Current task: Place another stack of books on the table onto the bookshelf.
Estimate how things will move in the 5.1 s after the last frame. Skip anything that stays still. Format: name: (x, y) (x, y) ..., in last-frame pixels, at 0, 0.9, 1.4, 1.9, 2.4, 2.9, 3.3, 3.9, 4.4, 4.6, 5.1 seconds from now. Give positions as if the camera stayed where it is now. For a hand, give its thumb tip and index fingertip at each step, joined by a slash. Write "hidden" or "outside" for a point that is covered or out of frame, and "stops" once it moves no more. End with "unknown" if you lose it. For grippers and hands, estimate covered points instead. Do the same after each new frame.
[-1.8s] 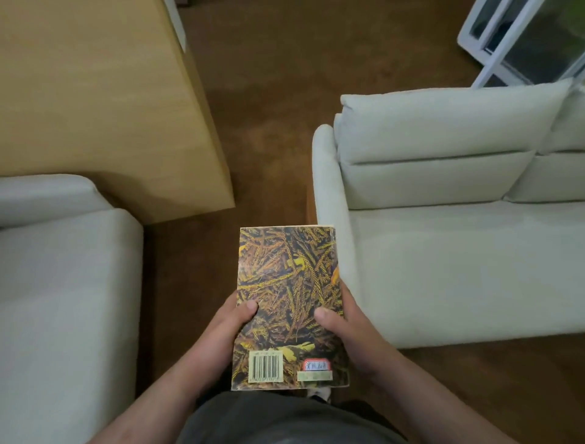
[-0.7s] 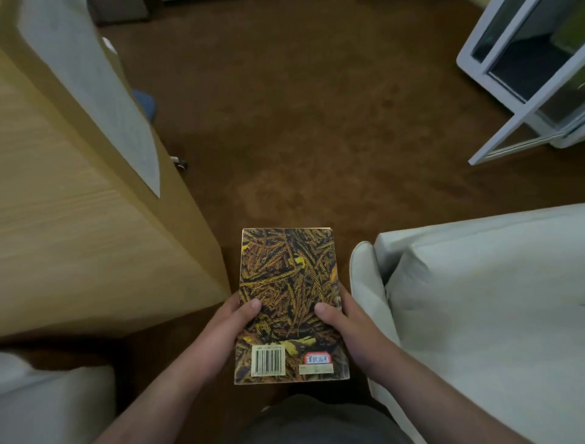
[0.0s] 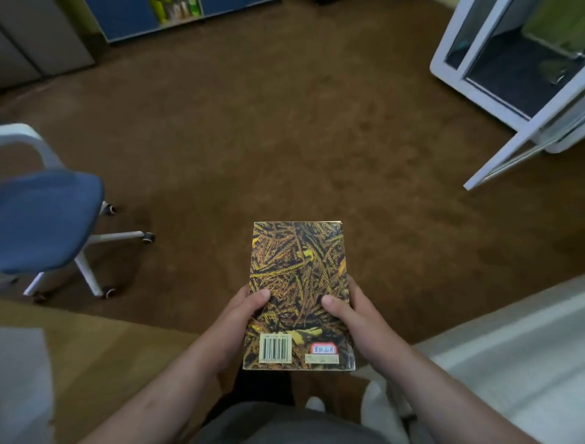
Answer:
stack of books with dark yellow-patterned cover: (299, 295) (136, 122) (64, 138) outside outside outside outside outside outside outside outside
left hand: (272, 288)/(276, 284) (111, 114)/(127, 137) (45, 135)/(62, 157) outside outside outside outside outside outside outside outside
right hand: (315, 296)/(324, 272) (144, 107)/(153, 120) (65, 121)/(75, 136) outside outside outside outside outside outside outside outside

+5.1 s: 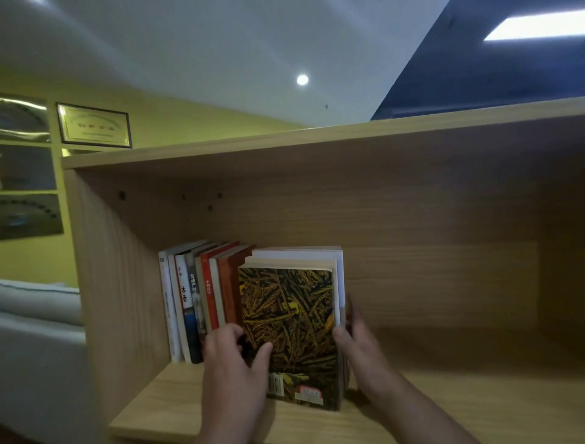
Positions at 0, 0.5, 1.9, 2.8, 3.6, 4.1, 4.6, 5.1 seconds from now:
stack of books with dark yellow-patterned cover: (294, 326) (318, 331) (207, 302) (236, 301) (252, 301) (262, 298) stops
white book with black title: hidden (334, 316) (290, 304) (288, 304) (289, 302) (335, 301) (344, 290) (348, 314)
peach book with white band: hidden (317, 326) (257, 309) stops
white book with red fish: hidden (301, 336) (229, 311) (237, 306) (240, 286) (246, 296) stops
left hand: (271, 339)/(245, 325) (313, 352)/(276, 306) (265, 349)/(206, 289) (256, 347)/(229, 288) (267, 353)/(254, 297) (266, 324)/(254, 297) (291, 265)/(311, 286) (331, 309)/(328, 286)
right hand: (323, 320)/(329, 302) (321, 335)/(316, 322) (271, 345)/(293, 291) (267, 341)/(292, 285) (272, 337)/(293, 290) (347, 293)/(344, 294) (366, 313)/(365, 298) (388, 332)/(379, 307)

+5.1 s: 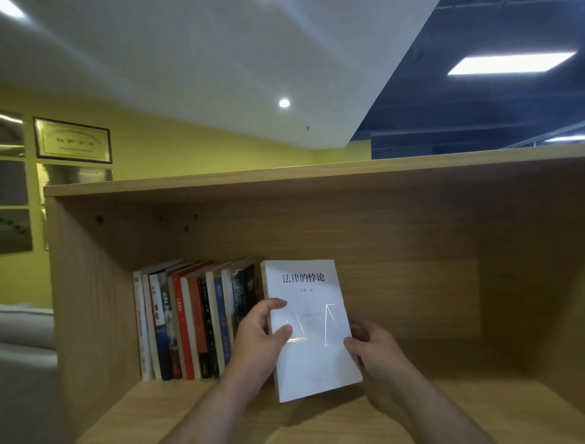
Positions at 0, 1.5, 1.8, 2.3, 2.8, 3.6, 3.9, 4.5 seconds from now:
white book with black title: (309, 328) (259, 316) (260, 314) (247, 324) stops
peach book with white band: (228, 324) (228, 324) (230, 323) (226, 324) (212, 335) (198, 366) (272, 322) (268, 324)
left hand: (292, 323)/(289, 302) (235, 297)/(220, 263) (235, 299)/(221, 261) (228, 308)/(217, 266) (212, 337)/(213, 319) (170, 327)/(181, 316) (169, 336)/(167, 337) (253, 287)/(246, 272)
right hand: (345, 343)/(338, 320) (240, 363)/(268, 306) (242, 372)/(270, 306) (242, 371)/(270, 304) (247, 374)/(267, 307) (264, 314)/(265, 302) (331, 313)/(328, 308) (259, 360)/(271, 311)

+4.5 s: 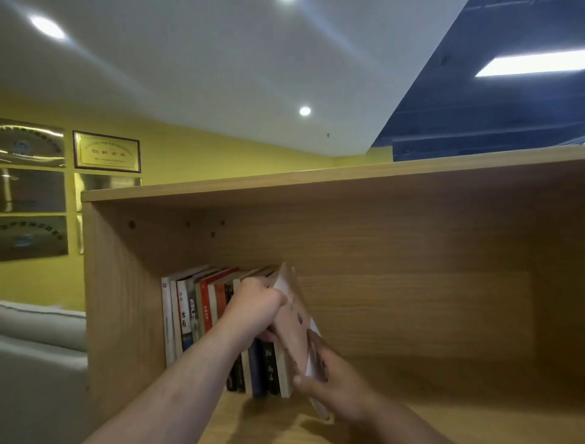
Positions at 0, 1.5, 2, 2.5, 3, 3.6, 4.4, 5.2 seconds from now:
peach book with white band: (300, 337) (283, 330) (264, 335) stops
white book with red fish: (246, 371) (244, 342) (235, 349) (224, 351) (175, 365) (291, 362) (290, 337) (279, 329)
left hand: (284, 297)/(275, 280) (248, 297)/(243, 279) (232, 302)/(226, 274) (227, 370)/(228, 355) (158, 363)/(168, 356) (237, 320)/(225, 288) (281, 303)/(286, 302) (252, 370)/(224, 321)
right hand: (290, 376)/(300, 322) (277, 371)/(294, 321) (277, 371)/(294, 322) (276, 373)/(293, 323) (274, 367)/(285, 324) (350, 301)/(345, 307) (277, 383)/(297, 323) (280, 365)/(293, 316)

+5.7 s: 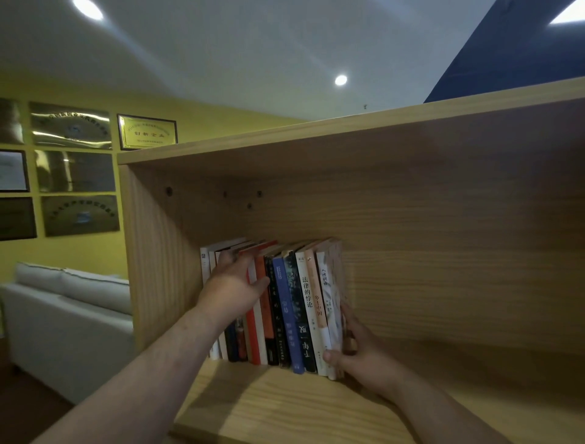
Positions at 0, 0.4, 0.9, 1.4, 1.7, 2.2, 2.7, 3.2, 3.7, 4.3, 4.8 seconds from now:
plain white book with barcode: (259, 316) (258, 318) (247, 320) (209, 347) (256, 350) (448, 337) (340, 313) (335, 306) (335, 302) (330, 313) (330, 313)
pale blue book with black lettering: (228, 304) (228, 304) (228, 304) (228, 304) (228, 304) (228, 304) (228, 304) (228, 304) (241, 313) (237, 313) (224, 324)
left hand: (267, 274)/(254, 242) (255, 273)/(253, 256) (248, 300)/(233, 277) (168, 327)/(185, 322) (206, 324)/(226, 316) (299, 404)/(287, 389) (301, 407)/(290, 378) (299, 407)/(290, 380) (249, 269)/(245, 245) (234, 268)/(236, 249) (234, 347)/(232, 328)
right hand: (322, 356)/(337, 296) (322, 355)/(339, 294) (323, 355)/(338, 296) (328, 336)/(340, 296) (336, 320)/(319, 321) (452, 355)/(459, 336) (321, 321)/(323, 289) (318, 311)/(329, 288) (317, 321)/(337, 286) (315, 322)/(338, 289) (318, 321)/(340, 290)

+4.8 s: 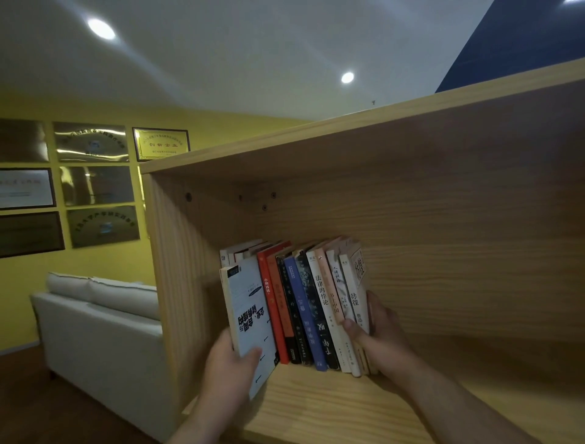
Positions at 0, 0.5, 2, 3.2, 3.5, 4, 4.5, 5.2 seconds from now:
pale blue book with black lettering: (250, 320) (274, 369) (365, 308) (365, 302) (366, 302) (367, 305) (369, 305) (354, 288)
red book with green sticker: (235, 305) (235, 305) (235, 305) (242, 302) (235, 318) (217, 327) (301, 326) (428, 302)
left hand: (258, 345)/(254, 327) (248, 370)/(257, 340) (307, 353)/(315, 351) (241, 269)/(234, 258) (223, 273)/(225, 262) (218, 341)/(212, 329) (281, 344)/(279, 323) (301, 318)/(322, 332)
right hand: (339, 318)/(359, 286) (319, 331)/(319, 260) (354, 330)/(366, 288) (356, 330)/(367, 309) (356, 331)/(369, 306) (364, 325)/(371, 308) (383, 296)/(382, 301) (452, 300)/(451, 288)

